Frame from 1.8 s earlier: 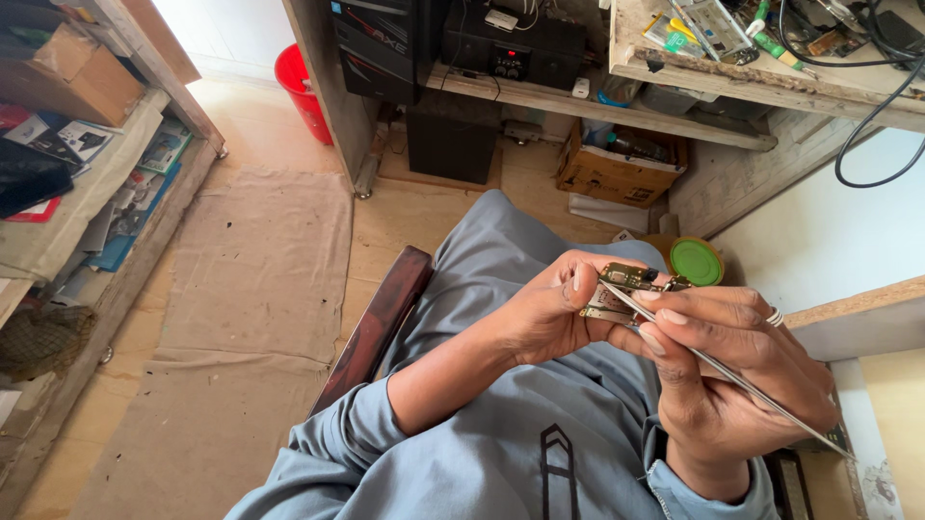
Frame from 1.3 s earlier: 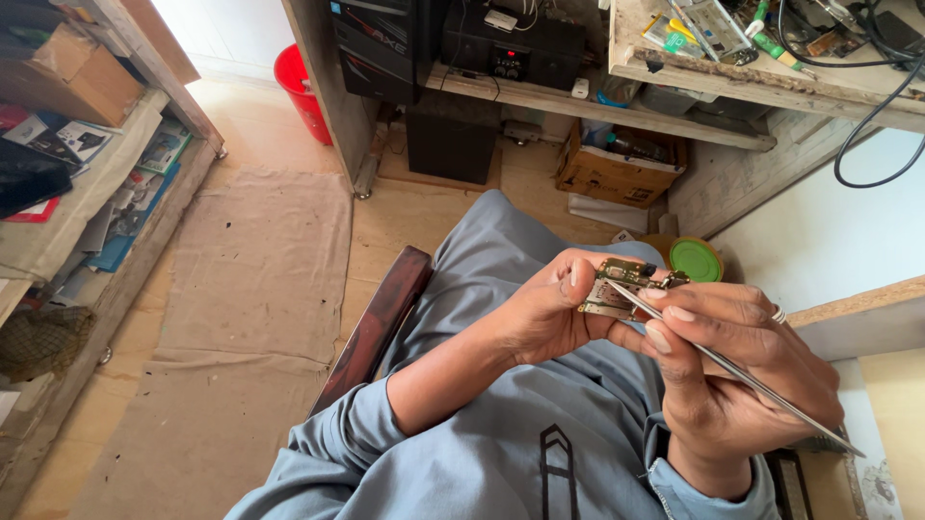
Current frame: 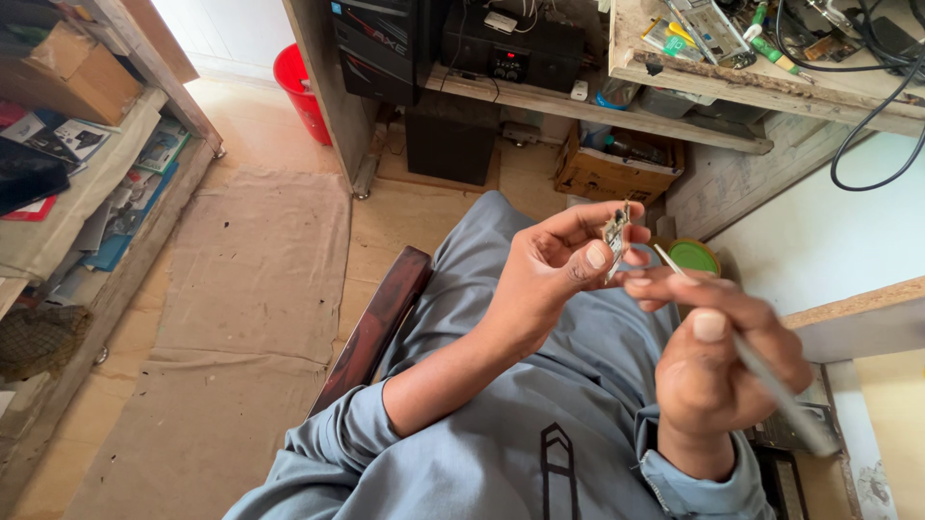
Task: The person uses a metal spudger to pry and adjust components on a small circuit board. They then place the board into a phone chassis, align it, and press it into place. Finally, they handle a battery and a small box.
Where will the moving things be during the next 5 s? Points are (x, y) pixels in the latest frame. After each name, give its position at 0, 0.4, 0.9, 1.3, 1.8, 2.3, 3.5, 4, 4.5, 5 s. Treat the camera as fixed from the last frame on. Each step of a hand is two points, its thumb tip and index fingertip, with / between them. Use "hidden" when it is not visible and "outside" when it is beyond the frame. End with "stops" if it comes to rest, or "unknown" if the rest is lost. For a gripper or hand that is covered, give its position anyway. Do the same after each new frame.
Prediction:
small green circuit board: (617, 237) (620, 236) (640, 247) (656, 267) (637, 281) (650, 286) (670, 301) (672, 302) (682, 314) (678, 312)
long metal tweezers (spudger): (744, 351) (659, 333) (737, 359) (791, 353) (724, 343) (740, 343) (768, 357) (770, 355) (784, 370) (783, 363)
left hand: (606, 249)/(633, 208) (612, 260)/(635, 220) (637, 288)/(646, 225) (635, 289)/(656, 260) (610, 260)/(645, 295) (624, 262)/(656, 300) (644, 274)/(668, 317) (644, 273)/(680, 314) (655, 284)/(688, 326) (655, 279)/(689, 323)
right hand: (700, 309)/(685, 280) (608, 279)/(637, 271) (726, 332)/(710, 282) (724, 312)/(748, 302) (668, 302)/(688, 287) (683, 296)/(700, 288) (706, 310)/(726, 306) (710, 312)/(727, 305) (715, 316)/(738, 315) (723, 315)/(742, 308)

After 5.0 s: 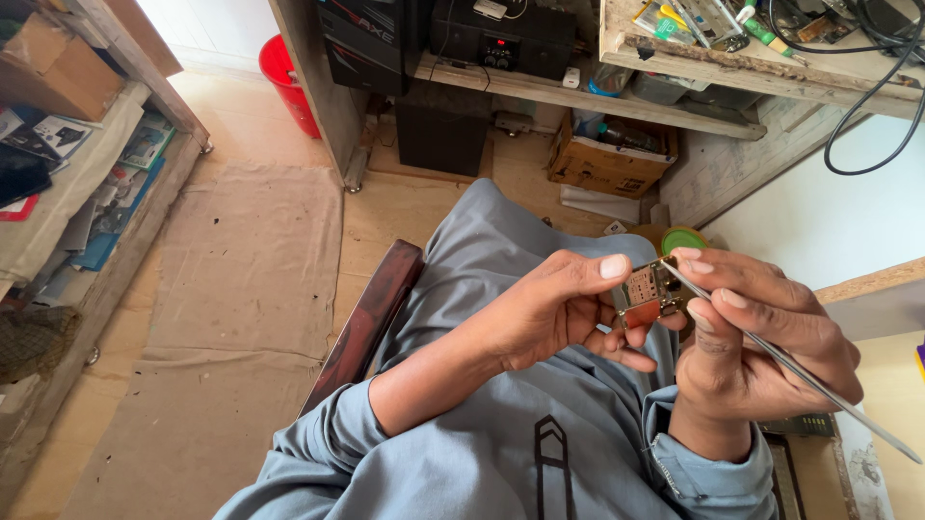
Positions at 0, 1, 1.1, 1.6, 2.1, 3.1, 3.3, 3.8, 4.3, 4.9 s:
small green circuit board: (646, 293) (710, 301) (705, 299) (890, 455) hidden hidden hidden hidden hidden hidden
long metal tweezers (spudger): (789, 363) outside outside hidden hidden hidden hidden hidden hidden hidden
left hand: (616, 251)/(663, 309) (635, 228)/(740, 336) (631, 229)/(733, 334) (717, 244)/outside unknown
right hand: (704, 294)/(730, 286) (855, 361)/(907, 340) (848, 361)/(897, 341) unknown

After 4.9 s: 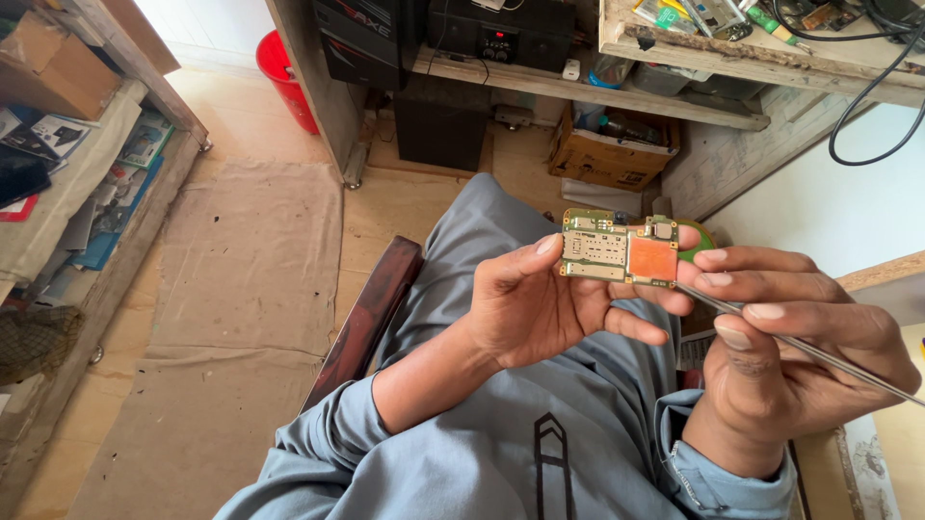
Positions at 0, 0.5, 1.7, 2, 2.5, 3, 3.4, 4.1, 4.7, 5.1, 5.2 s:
small green circuit board: (619, 250) (738, 243) hidden hidden hidden hidden hidden hidden hidden hidden hidden
long metal tweezers (spudger): (804, 347) outside hidden hidden hidden hidden hidden hidden hidden hidden hidden
left hand: (554, 232)/(665, 247) (687, 235)/(789, 231) outside unknown
right hand: (730, 305)/(761, 312) outside unknown

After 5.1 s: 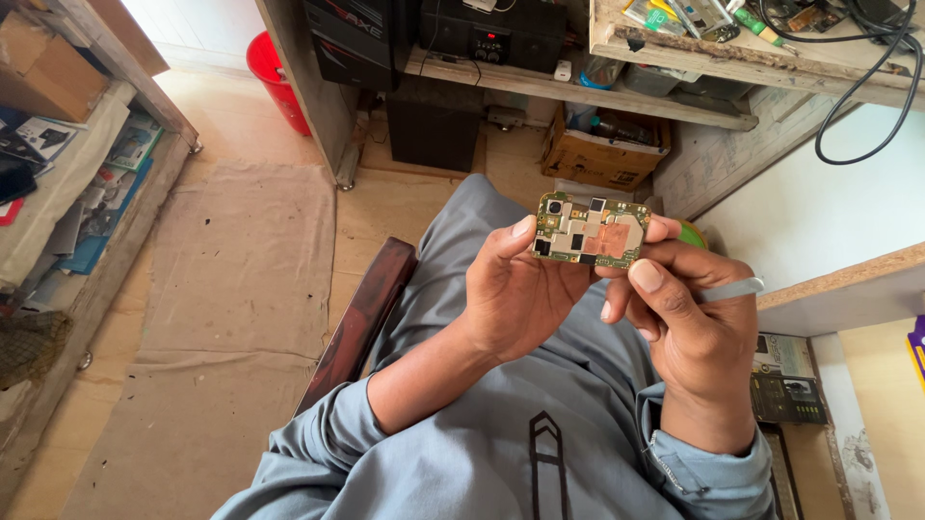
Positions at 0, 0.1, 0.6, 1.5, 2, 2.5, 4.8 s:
small green circuit board: (591, 231) (592, 224) (618, 185) (564, 102) (553, 99) (567, 111) outside
long metal tweezers (spudger): (708, 293) (715, 288) (785, 255) (658, 125) (633, 111) (645, 127) hidden
left hand: (524, 216)/(634, 240) (525, 210)/(641, 231) (532, 161)/(694, 184) outside unknown
right hand: (651, 261)/(612, 261) (654, 259)/(615, 260) (691, 218)/(648, 229) (610, 117)/(586, 134) (594, 109)/(579, 125) (607, 122)/(591, 138) outside

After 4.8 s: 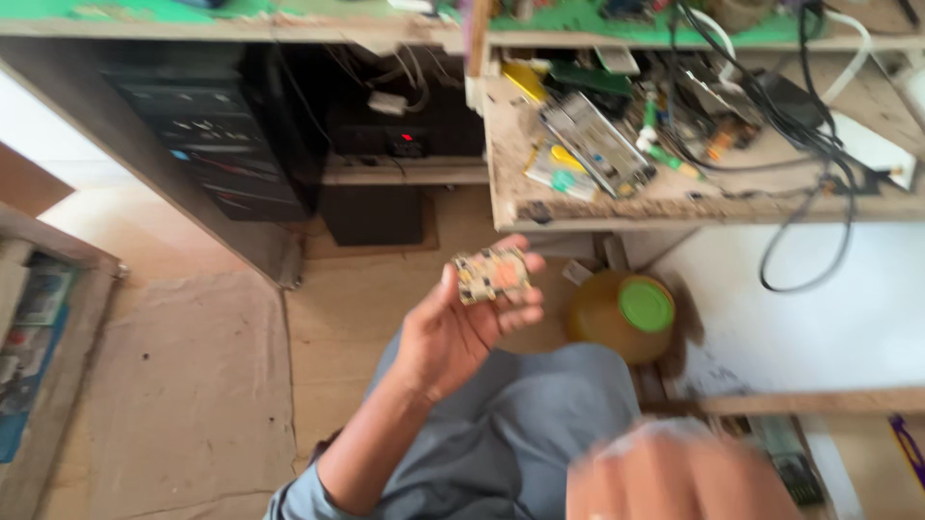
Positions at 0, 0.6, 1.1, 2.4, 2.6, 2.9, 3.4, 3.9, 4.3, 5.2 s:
small green circuit board: (490, 274) (513, 292) (494, 284) (464, 290) (471, 304) (478, 318) (467, 355) (489, 365) (498, 372) (498, 382)
long metal tweezers (spudger): hidden (646, 119) hidden (676, 150) stops
open silver phone chassis: (597, 144) (597, 144) (590, 127) (561, 287) (558, 313) (557, 352) (561, 396) (562, 392) (575, 387) (572, 373)
left hand: (449, 260)/(518, 240) (500, 287)/(540, 264) (490, 281)/(513, 257) (484, 298)/(475, 250) (510, 316)/(478, 259) (524, 331)/(486, 269) (519, 379)/(485, 305) (486, 335)/(516, 332) (495, 348)/(506, 320) (537, 378)/(541, 358)
right hand: outside (652, 131)/(658, 113) (578, 157)/(614, 94) (527, 320)/(631, 238) (526, 344)/(617, 272) (553, 377)/(603, 309) (590, 407)/(595, 352) (588, 415)/(615, 357) (600, 407)/(629, 350) (591, 406)/(609, 338)

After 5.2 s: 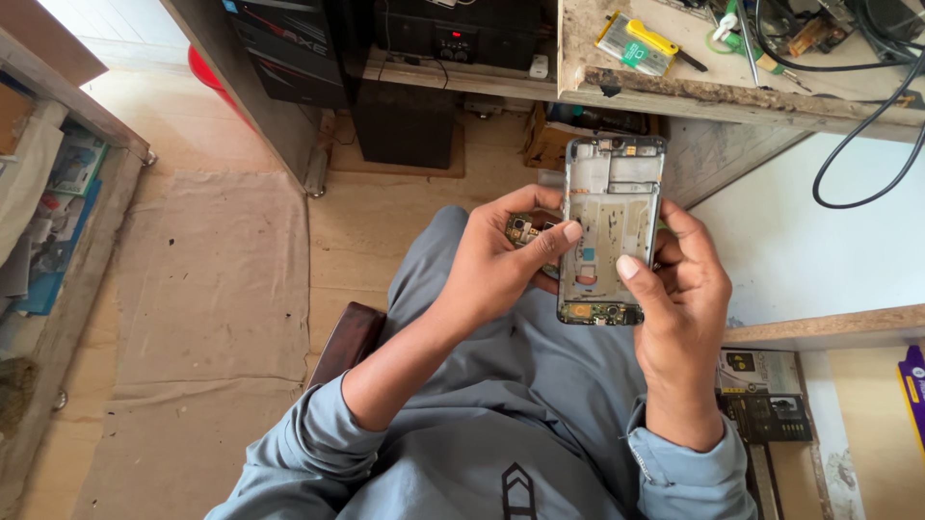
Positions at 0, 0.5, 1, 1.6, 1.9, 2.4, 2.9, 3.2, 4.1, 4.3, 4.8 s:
small green circuit board: (532, 234) (507, 214) (504, 210) (506, 205) (495, 196) (490, 193) (494, 190) (489, 185) hidden hidden (635, 193)
open silver phone chassis: (608, 231) (590, 208) (584, 204) (583, 205) (574, 196) (568, 196) (567, 188) (559, 195) (552, 215) (566, 219) (562, 216)
left hand: (574, 228)/(578, 215) (552, 210)/(556, 200) (545, 204)/(549, 196) (545, 199)/(549, 196) (536, 184)/(539, 183) (530, 183)/(535, 183) (533, 181)/(536, 177) (532, 174)/(532, 173) (541, 175)/(560, 174) (556, 177)/(576, 173) (552, 176)/(573, 174)
right hand: (626, 259)/(652, 199) (665, 228)/(652, 211) (514, 335)/(506, 324) (510, 298)/(514, 292) (565, 257)/(561, 240) (706, 60)/(701, 52) (639, 182)/(610, 185) (595, 216)/(585, 210) (583, 211)/(587, 188) (576, 218)/(589, 190) (648, 196)/(656, 189)

